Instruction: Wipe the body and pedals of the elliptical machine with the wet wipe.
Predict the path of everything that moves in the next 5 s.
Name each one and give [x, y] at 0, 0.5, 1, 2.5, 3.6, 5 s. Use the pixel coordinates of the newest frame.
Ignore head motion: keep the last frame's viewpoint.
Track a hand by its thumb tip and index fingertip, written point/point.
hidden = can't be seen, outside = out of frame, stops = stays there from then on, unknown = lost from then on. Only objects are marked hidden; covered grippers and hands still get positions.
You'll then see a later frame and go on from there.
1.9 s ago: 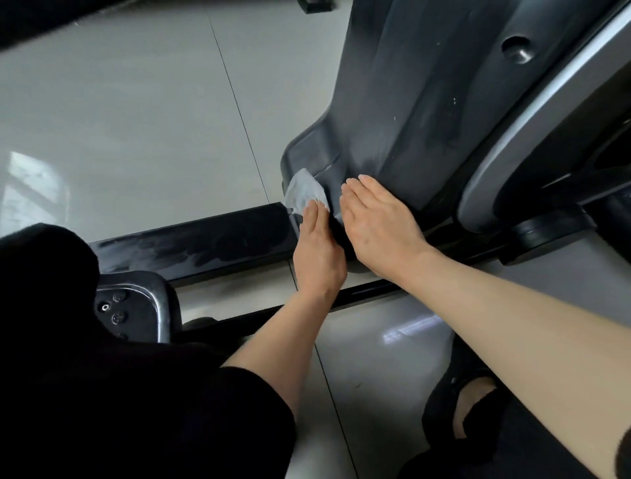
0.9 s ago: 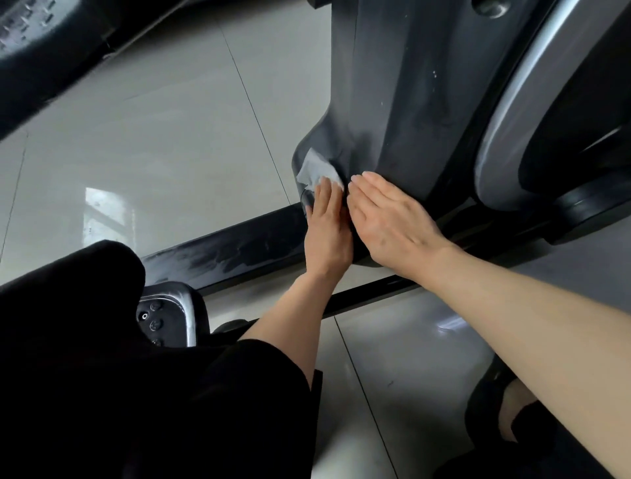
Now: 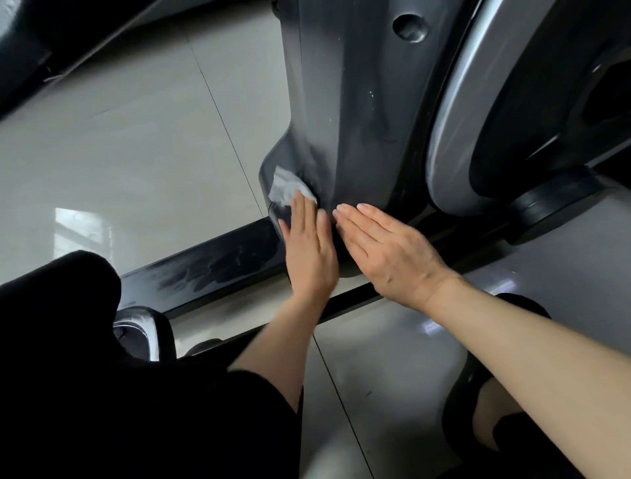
white wet wipe: [290, 188] [276, 233] [297, 273] [253, 190] [280, 128] [290, 147]
left hand: [322, 211]/[317, 195] [312, 236]/[293, 219] [300, 275]/[301, 269] [271, 246]/[277, 235] [290, 231]/[268, 224] [285, 255]/[277, 248]
right hand: [359, 238]/[344, 215] [350, 239]/[337, 218] [330, 273]/[301, 251] [254, 217]/[266, 206] [285, 172]/[285, 133] [296, 187]/[294, 154]

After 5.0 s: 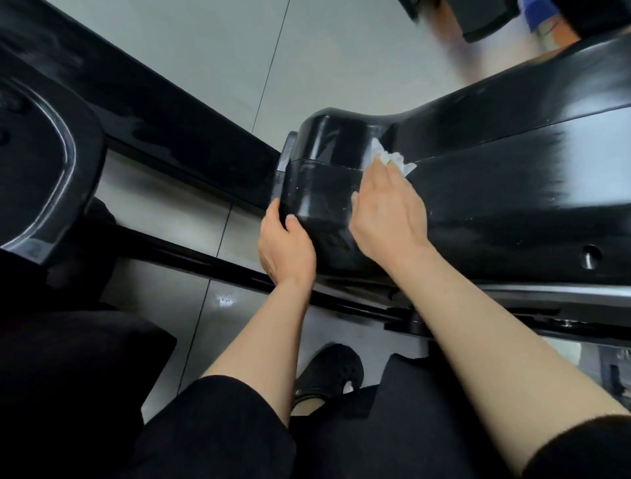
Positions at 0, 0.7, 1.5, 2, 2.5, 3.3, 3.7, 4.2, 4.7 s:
white wet wipe: [389, 159] [332, 157] [321, 191] [290, 213] [301, 241] [314, 225] [353, 210] [398, 219] outside
left hand: [284, 217]/[274, 198] [277, 219]/[278, 202] [249, 219]/[257, 219] [260, 229]/[266, 229] [272, 258]/[277, 249] [258, 289]/[257, 264] [283, 255]/[283, 228] [331, 239]/[329, 211] [485, 217]/[490, 188]
right hand: [359, 189]/[380, 162] [322, 186]/[317, 173] [327, 221]/[306, 199] [292, 249]/[288, 246] [315, 283]/[301, 257] [338, 263]/[317, 222] [358, 257]/[339, 206] [391, 266]/[406, 224] [585, 212]/outside

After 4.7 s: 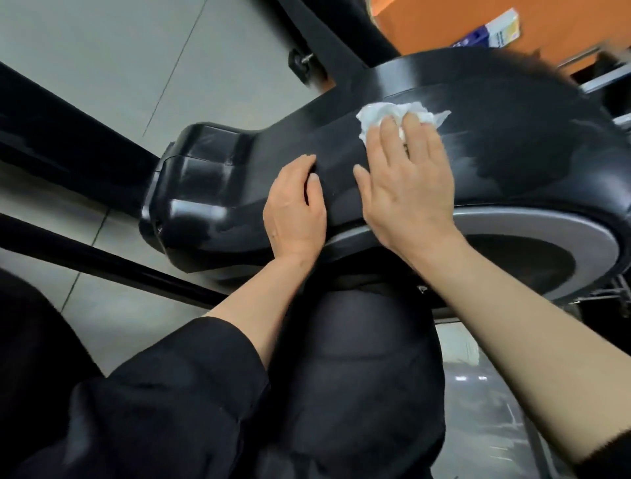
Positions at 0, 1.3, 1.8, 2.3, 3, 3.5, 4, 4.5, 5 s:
white wet wipe: [398, 117] [610, 101] outside outside [582, 66] [584, 61] [554, 66] outside outside
left hand: [307, 175]/[311, 157] [458, 154]/[479, 124] [542, 141]/[567, 96] [578, 132]/[581, 66] [581, 142]/[566, 93] [572, 140]/[551, 88] [532, 140]/[530, 85] [561, 135]/[555, 94] [572, 170]/[600, 107]
right hand: [363, 161]/[389, 125] [589, 111]/[568, 121] [625, 132]/[591, 129] outside/[587, 117] [587, 77]/[553, 64] [571, 79]/[539, 75] [517, 102]/[496, 104] outside/[609, 99] outside/[601, 156]

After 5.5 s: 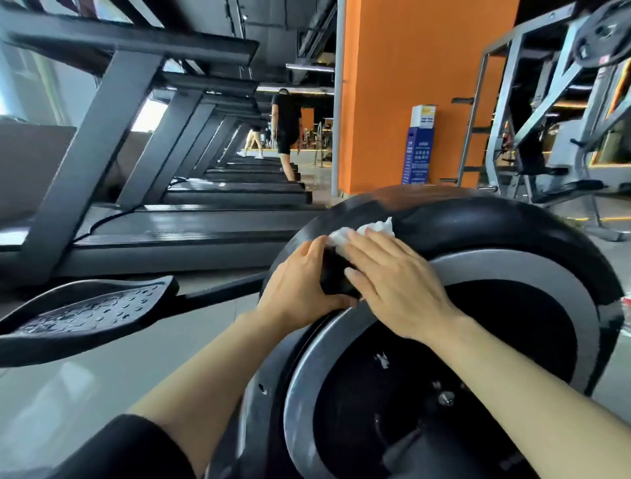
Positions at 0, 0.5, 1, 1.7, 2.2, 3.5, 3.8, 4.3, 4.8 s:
white wet wipe: [361, 233] [415, 218] [421, 220] [413, 224] [405, 230] [253, 394] [266, 400] [264, 472] outside
left hand: [355, 294]/[331, 234] [376, 277]/[356, 206] [399, 283]/[373, 202] [400, 279]/[373, 214] [374, 312]/[315, 252] [289, 426]/[246, 430] [308, 440]/[251, 458] outside outside
right hand: [352, 265]/[350, 244] [384, 248]/[385, 231] [409, 254]/[400, 229] [400, 264]/[392, 235] [393, 270]/[386, 239] [268, 436]/[255, 397] [286, 428]/[262, 405] outside/[257, 476] outside

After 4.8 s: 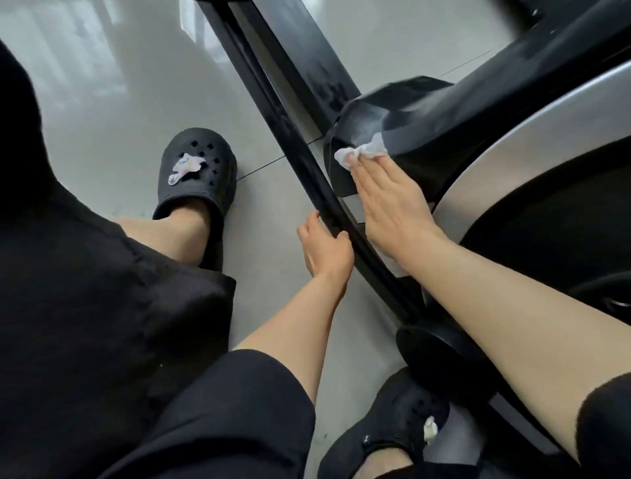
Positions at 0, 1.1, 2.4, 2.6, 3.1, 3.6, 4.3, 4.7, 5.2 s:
white wet wipe: [361, 151] [386, 269] [422, 267] [502, 227] outside outside outside outside outside
left hand: [342, 233]/[320, 210] [354, 277]/[369, 268] [414, 254]/[418, 261] [493, 211]/[497, 220] outside outside outside outside outside
right hand: [358, 204]/[347, 161] [401, 292]/[389, 276] [489, 283]/[477, 275] [541, 284]/[536, 262] outside unknown

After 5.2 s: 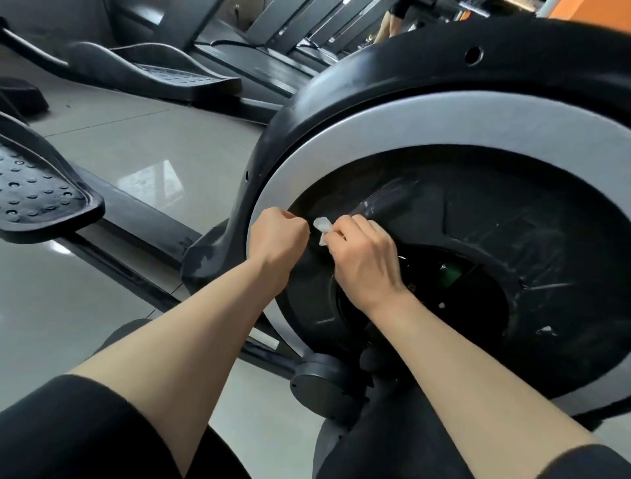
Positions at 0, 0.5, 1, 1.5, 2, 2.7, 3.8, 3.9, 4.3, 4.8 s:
white wet wipe: [323, 229] [353, 226] [350, 213] [368, 218] [369, 215] [375, 207] [439, 221] [449, 218] [377, 194] [352, 198]
left hand: [299, 237]/[308, 236] [343, 231]/[351, 199] [349, 205]/[347, 209] [359, 209]/[356, 212] [362, 204]/[360, 212] [365, 196]/[364, 208] [424, 223]/[423, 234] [425, 227]/[434, 234] [271, 245]/[248, 218] [283, 270]/[257, 224]
right hand: [341, 227]/[338, 238] [366, 235]/[353, 228] [424, 215]/[411, 206] [428, 223]/[418, 216] [451, 234]/[440, 228] [461, 253]/[458, 243] [425, 255]/[423, 216] [425, 247]/[422, 213] [371, 214]/[367, 206] [358, 215]/[345, 200]

